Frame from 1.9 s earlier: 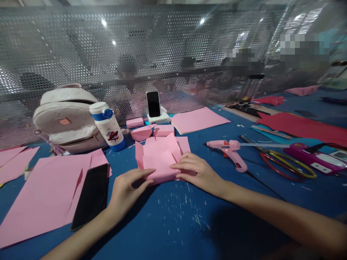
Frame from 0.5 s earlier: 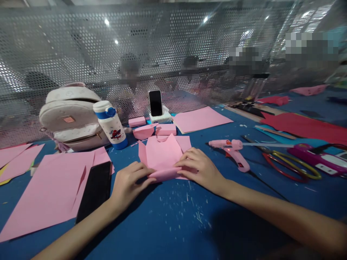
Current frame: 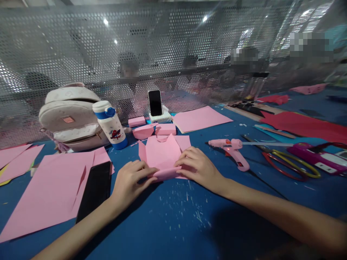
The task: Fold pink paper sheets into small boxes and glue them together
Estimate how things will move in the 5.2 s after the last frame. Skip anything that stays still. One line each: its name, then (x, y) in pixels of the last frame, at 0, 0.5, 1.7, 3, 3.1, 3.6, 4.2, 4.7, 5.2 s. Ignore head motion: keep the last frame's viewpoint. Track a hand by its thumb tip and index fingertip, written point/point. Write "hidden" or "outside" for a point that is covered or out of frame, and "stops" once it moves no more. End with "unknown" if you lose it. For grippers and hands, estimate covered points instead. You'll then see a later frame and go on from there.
creased pink paper sheet: (162, 157) (163, 158) (168, 154) (168, 156) (168, 156) (169, 155) (168, 157) (167, 157) (167, 154)
left hand: (157, 176)/(158, 170) (156, 173)/(160, 165) (175, 168)/(177, 166) (170, 172)/(169, 146) (170, 171)/(170, 145) (171, 170)/(172, 146) (172, 169)/(175, 148) (173, 170)/(175, 153) (172, 174)/(174, 162)

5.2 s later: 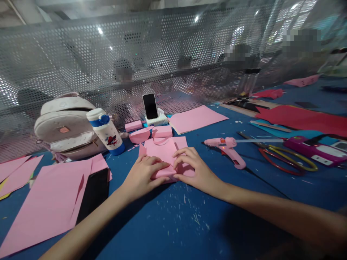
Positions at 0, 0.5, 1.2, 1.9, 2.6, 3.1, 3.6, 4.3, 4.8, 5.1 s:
left hand: (168, 177)/(170, 165) (168, 178)/(171, 169) (170, 178)/(171, 171) (171, 179)/(171, 173) (171, 177)/(172, 171) (170, 173)/(170, 174) (170, 173)/(169, 177) (163, 173)/(165, 171) (161, 173)/(163, 173) (160, 172)/(162, 164)
right hand: (175, 174)/(176, 170) (175, 174)/(175, 171) (174, 173)/(176, 173) (174, 172)/(175, 173) (176, 170)/(177, 174) (174, 170)/(176, 172) (172, 171)/(173, 172) (176, 165)/(177, 166) (176, 164)/(178, 167) (180, 157)/(181, 160)

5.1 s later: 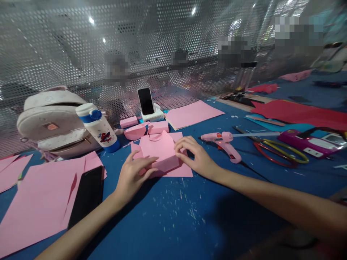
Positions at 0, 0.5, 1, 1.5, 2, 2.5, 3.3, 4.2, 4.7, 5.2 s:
creased pink paper sheet: (158, 153) (160, 152) (152, 150) (150, 149) (152, 149) stops
left hand: (156, 168)/(158, 160) (154, 165)/(155, 160) (154, 165)/(150, 160) (149, 166)/(148, 168) (147, 165)/(150, 168) (147, 165)/(150, 167) (155, 177)/(152, 175) (154, 175)/(151, 178) stops
right hand: (176, 153)/(177, 156) (178, 150)/(178, 152) (155, 164)/(155, 162) (151, 165)/(152, 165) (151, 166)/(152, 166) (152, 165)/(152, 168) (157, 174)/(156, 176) (153, 170)/(151, 172) (154, 170)/(154, 173) (156, 171)/(158, 174)

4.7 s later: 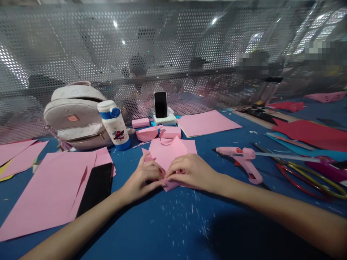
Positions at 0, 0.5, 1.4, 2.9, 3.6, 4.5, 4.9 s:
left hand: (167, 184)/(163, 187) (168, 184)/(164, 187) (168, 187)/(161, 185) (166, 181)/(162, 180) (153, 168)/(165, 164) (160, 169)/(167, 168) (162, 167)/(161, 172)
right hand: (167, 178)/(166, 181) (169, 180)/(171, 183) (169, 186)/(170, 190) (177, 172)/(181, 180) (187, 161)/(179, 160) (169, 166)/(170, 168) (168, 167)/(180, 168)

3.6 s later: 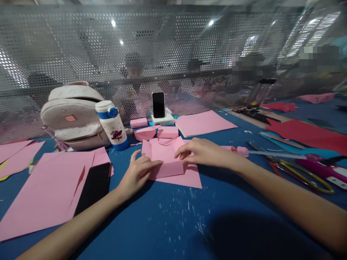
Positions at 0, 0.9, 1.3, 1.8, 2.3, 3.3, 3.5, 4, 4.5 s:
left hand: (150, 167)/(162, 163) (157, 167)/(164, 167) (159, 166)/(158, 171) (156, 163)/(153, 169) (161, 174)/(156, 175) (154, 180)/(159, 171) (151, 181)/(157, 175) (152, 181)/(156, 176) (154, 181)/(151, 178)
right hand: (184, 159)/(176, 159) (166, 165)/(167, 167) (165, 165)/(177, 167) (171, 160)/(175, 162) (170, 168)/(170, 171) (173, 174)/(172, 170) (176, 175)/(175, 173) (179, 176)/(174, 171) (178, 173)/(176, 171)

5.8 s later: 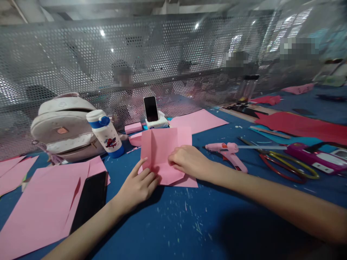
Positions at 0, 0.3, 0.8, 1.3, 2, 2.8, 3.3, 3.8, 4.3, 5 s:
creased pink paper sheet: (163, 154) (163, 153) (162, 153) (159, 155) (160, 168) stops
left hand: (157, 178)/(160, 178) (156, 179)/(162, 176) (156, 179)/(162, 177) (153, 179)/(160, 182) (156, 200)/(154, 192) (161, 196)/(149, 196) (169, 196)/(156, 189) (164, 197)/(148, 193) (156, 202)/(143, 192) (157, 202)/(144, 194)
right hand: (174, 163)/(174, 166) (174, 163)/(176, 168) (174, 161)/(173, 165) (172, 177)/(172, 178) (175, 190)/(175, 186) (172, 193)/(174, 182) (165, 197)/(162, 180) (170, 195)/(165, 179) (176, 192)/(171, 178) (179, 190)/(177, 180)

